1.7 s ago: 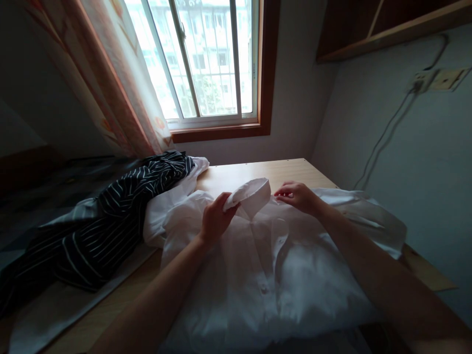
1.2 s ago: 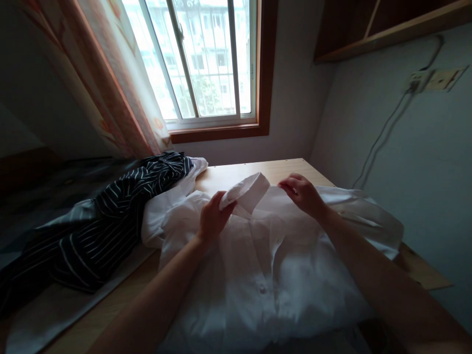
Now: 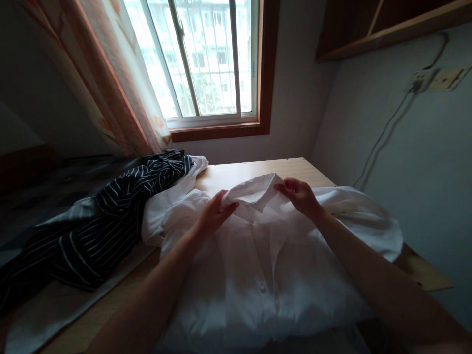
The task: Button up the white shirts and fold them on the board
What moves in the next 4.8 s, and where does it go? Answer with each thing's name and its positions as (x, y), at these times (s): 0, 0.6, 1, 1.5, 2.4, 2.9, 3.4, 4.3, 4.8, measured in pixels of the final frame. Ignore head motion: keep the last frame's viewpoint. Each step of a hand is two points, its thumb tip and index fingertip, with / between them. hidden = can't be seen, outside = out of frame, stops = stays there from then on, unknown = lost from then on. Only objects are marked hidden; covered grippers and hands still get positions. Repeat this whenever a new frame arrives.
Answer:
white button-up shirt: (269, 261) (268, 252) (259, 238) (264, 255) (268, 274) (268, 273) (265, 273) (267, 268) (267, 269)
left hand: (238, 204)/(234, 200) (227, 180)/(213, 192) (226, 147)/(221, 150) (233, 192)/(232, 193) (242, 219)/(240, 219) (240, 210)/(241, 210) (237, 201)/(235, 203) (250, 213)/(256, 200) (253, 215)/(256, 203)
right hand: (276, 187)/(281, 193) (283, 175)/(281, 174) (272, 147)/(273, 145) (259, 203)/(258, 200) (264, 207)/(261, 205) (255, 208)/(250, 207) (256, 198)/(254, 198) (280, 191)/(274, 191) (280, 196)/(284, 196)

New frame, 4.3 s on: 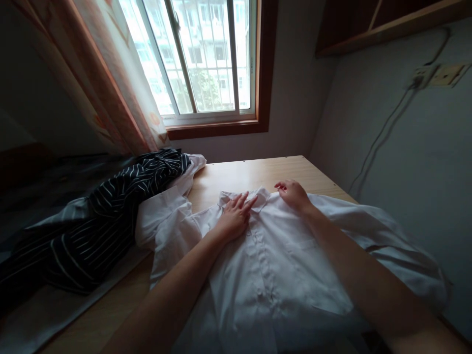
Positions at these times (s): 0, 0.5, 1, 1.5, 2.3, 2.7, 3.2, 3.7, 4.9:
white button-up shirt: (265, 267) (266, 269) (266, 269) (266, 268) (267, 266) (268, 265) (265, 265) (265, 262) (270, 254)
left hand: (248, 213)/(255, 199) (252, 215)/(254, 203) (252, 214)/(253, 202) (255, 215)/(252, 202) (255, 214)/(253, 201) (256, 214)/(254, 202) (257, 214)/(254, 201) (257, 211)/(253, 200) (262, 208)/(257, 194)
right hand: (279, 190)/(273, 190) (279, 195)/(283, 195) (284, 189)/(285, 191) (279, 193)/(281, 188) (279, 198)/(278, 189) (295, 205)/(291, 195) (273, 209)/(272, 198) (265, 199)/(268, 191) (274, 194)/(276, 186)

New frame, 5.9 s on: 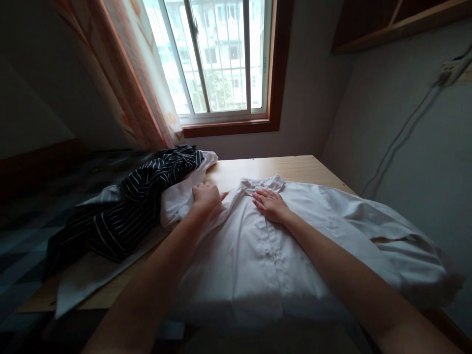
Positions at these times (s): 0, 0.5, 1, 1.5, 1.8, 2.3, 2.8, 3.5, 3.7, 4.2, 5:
left hand: (227, 193)/(213, 193) (215, 185)/(207, 188) unknown
right hand: (254, 202)/(252, 195) (253, 202)/(252, 194) (253, 202)/(252, 194) (253, 202)/(252, 195) (253, 202)/(251, 195) (251, 193)/(251, 187) (243, 174)/(245, 180) (246, 175)/(248, 179) stops

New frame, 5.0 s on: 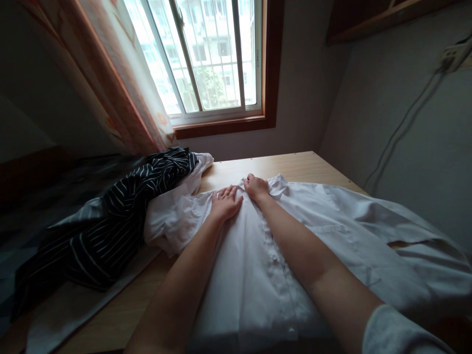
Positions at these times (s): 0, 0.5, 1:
right hand: (246, 180)/(248, 181) (248, 174)/(246, 173) (290, 182)/(289, 172)

